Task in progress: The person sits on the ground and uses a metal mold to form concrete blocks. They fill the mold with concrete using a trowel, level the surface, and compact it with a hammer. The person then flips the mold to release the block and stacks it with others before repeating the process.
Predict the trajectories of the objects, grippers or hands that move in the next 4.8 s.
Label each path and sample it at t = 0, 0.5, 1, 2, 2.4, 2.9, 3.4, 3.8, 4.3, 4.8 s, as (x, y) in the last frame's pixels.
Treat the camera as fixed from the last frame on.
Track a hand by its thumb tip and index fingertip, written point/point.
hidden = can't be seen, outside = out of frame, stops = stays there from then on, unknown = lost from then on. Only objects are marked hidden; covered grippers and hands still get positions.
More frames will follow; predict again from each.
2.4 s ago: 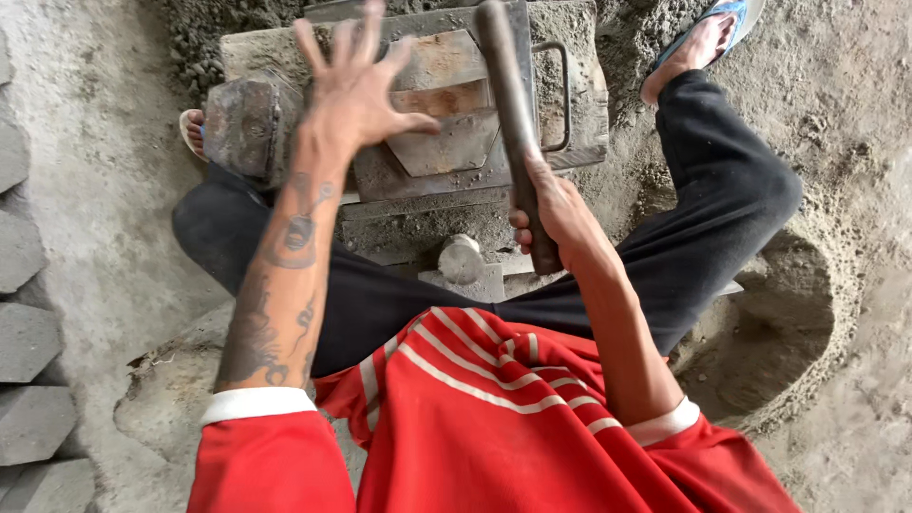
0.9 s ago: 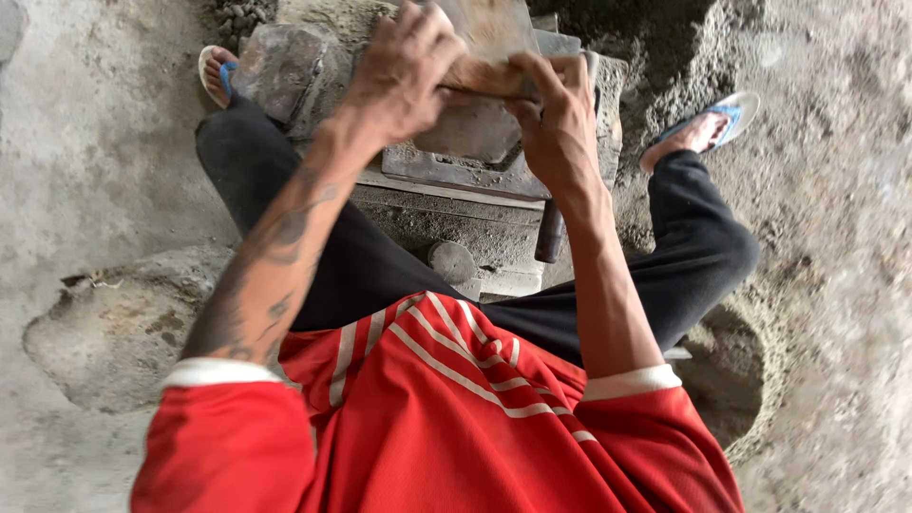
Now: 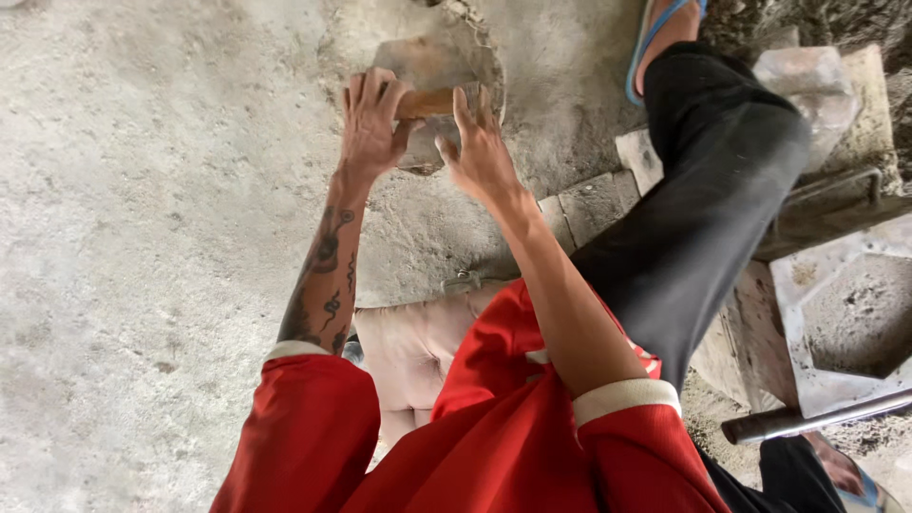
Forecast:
hexagonal press plate with wooden handle: (425, 103) (162, 320) stops
flat rectangular metal trowel blade: (762, 321) (762, 321) (762, 321) (697, 377) (824, 367) (731, 96) outside (438, 74) (454, 73) (578, 105)
left hand: (416, 113)/(408, 98) (422, 118)/(413, 102) (648, 142)/(655, 141) (688, 340)/(677, 339) (870, 325)/(843, 329) (520, 33)/(528, 48) outside outside outside outside
right hand: (437, 142)/(460, 89) (453, 129)/(457, 105) (696, 155)/(668, 146) (671, 382)/(657, 383) (826, 374)/(807, 349) (706, 99)/(700, 112) (598, 13)/(625, 13) (449, 109)/(451, 113) (478, 104)/(480, 118) (585, 118)/(586, 113)

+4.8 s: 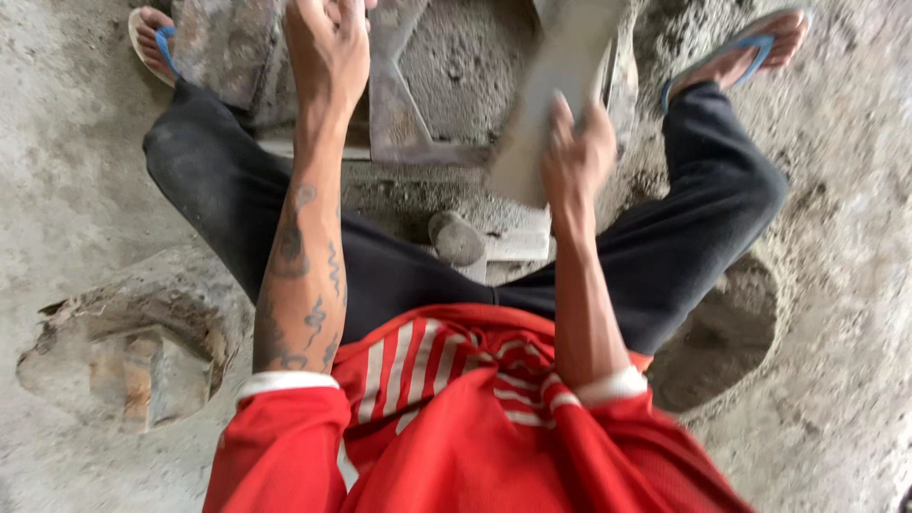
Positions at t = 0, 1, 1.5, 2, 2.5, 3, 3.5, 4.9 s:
flat rectangular metal trowel blade: (556, 97) (585, 32) outside (472, 105) (442, 64) (406, 83) (473, 95) (509, 89)
left hand: outside outside outside outside outside outside outside outside/(354, 6)
right hand: (563, 102)/(562, 91) (628, 18)/(621, 44) outside (491, 123)/(495, 131) (456, 81)/(464, 87) (420, 96)/(431, 105) (488, 94)/(494, 123) (519, 56)/(528, 98)

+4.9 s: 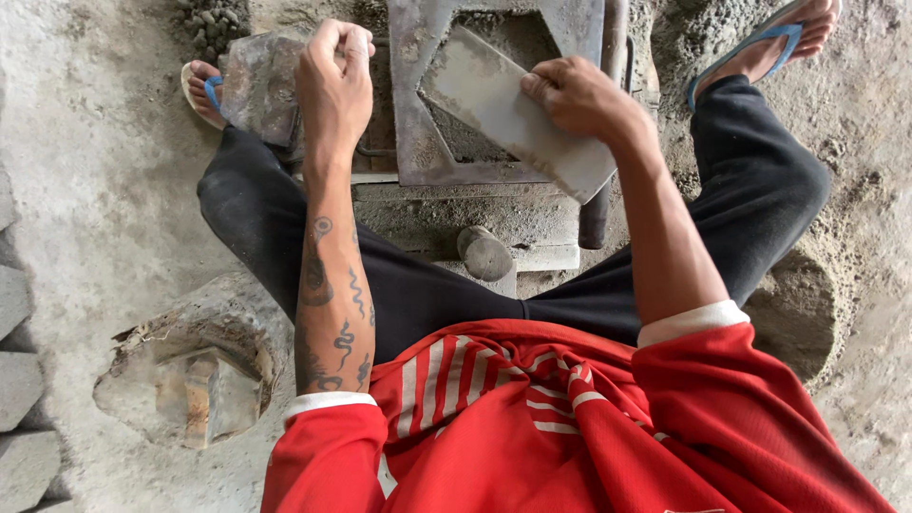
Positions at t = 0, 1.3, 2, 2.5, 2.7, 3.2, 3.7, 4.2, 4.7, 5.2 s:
flat rectangular metal trowel blade: (519, 114) (528, 91) (505, 118) (502, 117) (509, 126) (524, 124) (520, 124) (476, 118) (468, 102) (474, 106)
left hand: (357, 35)/(372, 52) (370, 41)/(381, 58) (384, 48)/(388, 64) (386, 48)/(388, 66) (385, 47)/(387, 64) (381, 49)/(387, 77) (393, 53)/(394, 72) (363, 35)/(372, 49) (378, 39)/(386, 55) (364, 29)/(374, 49)
right hand: (527, 81)/(539, 119) (540, 52)/(535, 77) (530, 105)/(536, 142) (525, 99)/(529, 137) (533, 109)/(536, 148) (548, 102)/(546, 142) (545, 101)/(546, 143) (507, 121)/(508, 138) (497, 112)/(505, 130) (507, 115)/(513, 136)

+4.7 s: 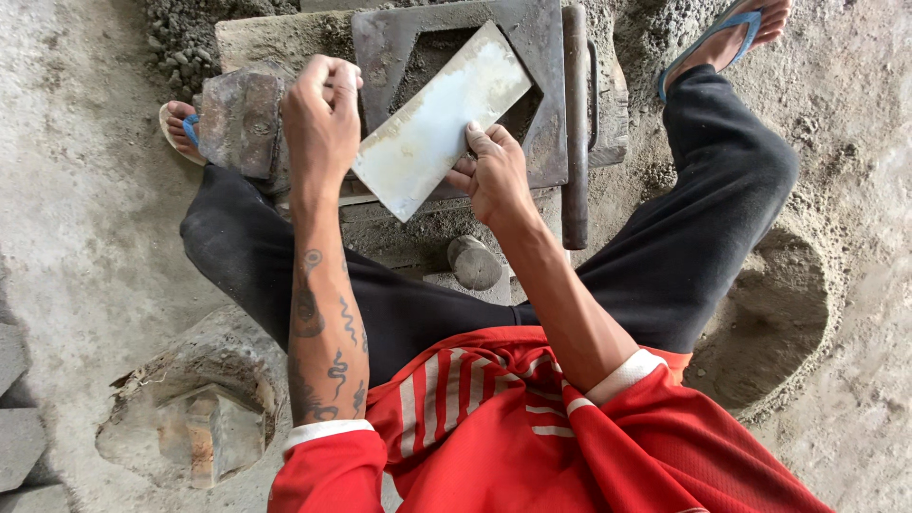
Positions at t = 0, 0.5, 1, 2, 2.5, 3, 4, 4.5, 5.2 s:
flat rectangular metal trowel blade: (440, 121) (447, 125) (442, 127) (445, 129) (562, 74) (529, 17) (566, 115) (563, 82) (417, 152)
left hand: (346, 72)/(355, 86) (329, 65)/(342, 82) (333, 69)/(346, 84) (340, 72)/(352, 86) (325, 72)/(343, 90) (314, 75)/(335, 91) (277, 77)/(300, 90) (305, 88)/(324, 100) (301, 64)/(320, 73)
right hand: (470, 128)/(479, 145) (479, 130)/(487, 150) (474, 136)/(481, 151) (474, 142)/(476, 153) (589, 55)/(586, 74) outside (600, 103)/(600, 129) (592, 43)/(590, 51) (444, 125)/(453, 150)

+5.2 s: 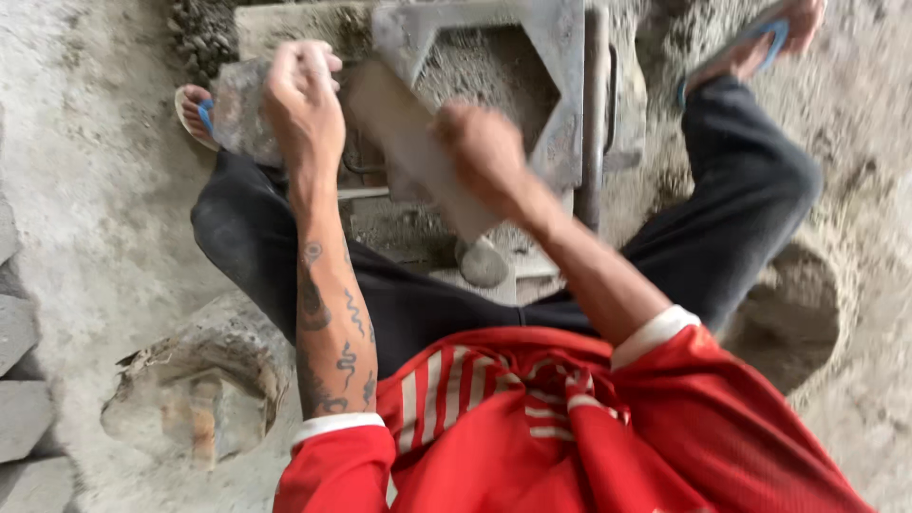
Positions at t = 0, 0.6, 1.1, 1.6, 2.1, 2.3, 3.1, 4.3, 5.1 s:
flat rectangular metal trowel blade: (423, 145) (830, 247) (708, 322) (597, 339) (651, 330) (702, 337) (838, 136) (590, 99) (575, 55)
left hand: (308, 49)/(328, 59) (708, 119)/(705, 129) (794, 276)/(783, 282) (740, 295)/(730, 301) (738, 299)/(726, 303) (763, 297)/(751, 300) (571, 52)/(562, 14) (444, 189)/(449, 165) (470, 160)/(439, 166)
right hand: (453, 119)/(460, 145) (889, 223)/(901, 243) (714, 330)/(699, 322) (594, 344)/(586, 345) (647, 334)/(645, 333) (691, 342)/(690, 345) (807, 169)/(809, 183) (597, 98)/(610, 103) (580, 69)/(601, 89)

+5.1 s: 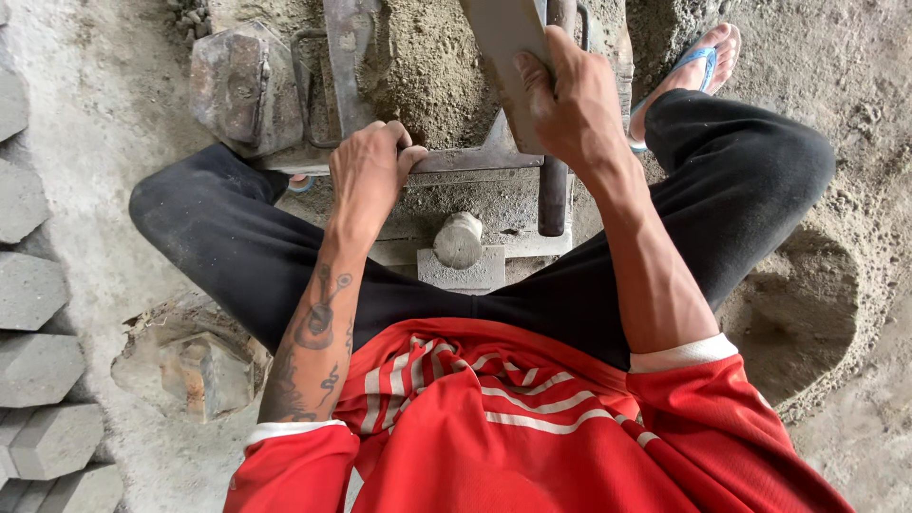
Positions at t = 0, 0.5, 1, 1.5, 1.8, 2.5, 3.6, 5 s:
flat rectangular metal trowel blade: (516, 50) (519, 49) (523, 48) (524, 49) (525, 50) (457, 25) (554, 97) (489, 89)
left hand: (431, 155)/(401, 161) (448, 160)/(423, 154) (441, 134)/(432, 140) (438, 87)/(426, 97) (451, 100)/(421, 75) (214, 49)/(236, 52) (296, 48)/(306, 71) (276, 67)/(289, 74)
right hand: (522, 64)/(544, 84) (528, 50)/(528, 44) (534, 49)/(533, 44) (533, 52)/(534, 50) (538, 59)/(556, 83) (465, 46)/(461, 61) (551, 121)/(563, 154) (496, 105)/(514, 131)

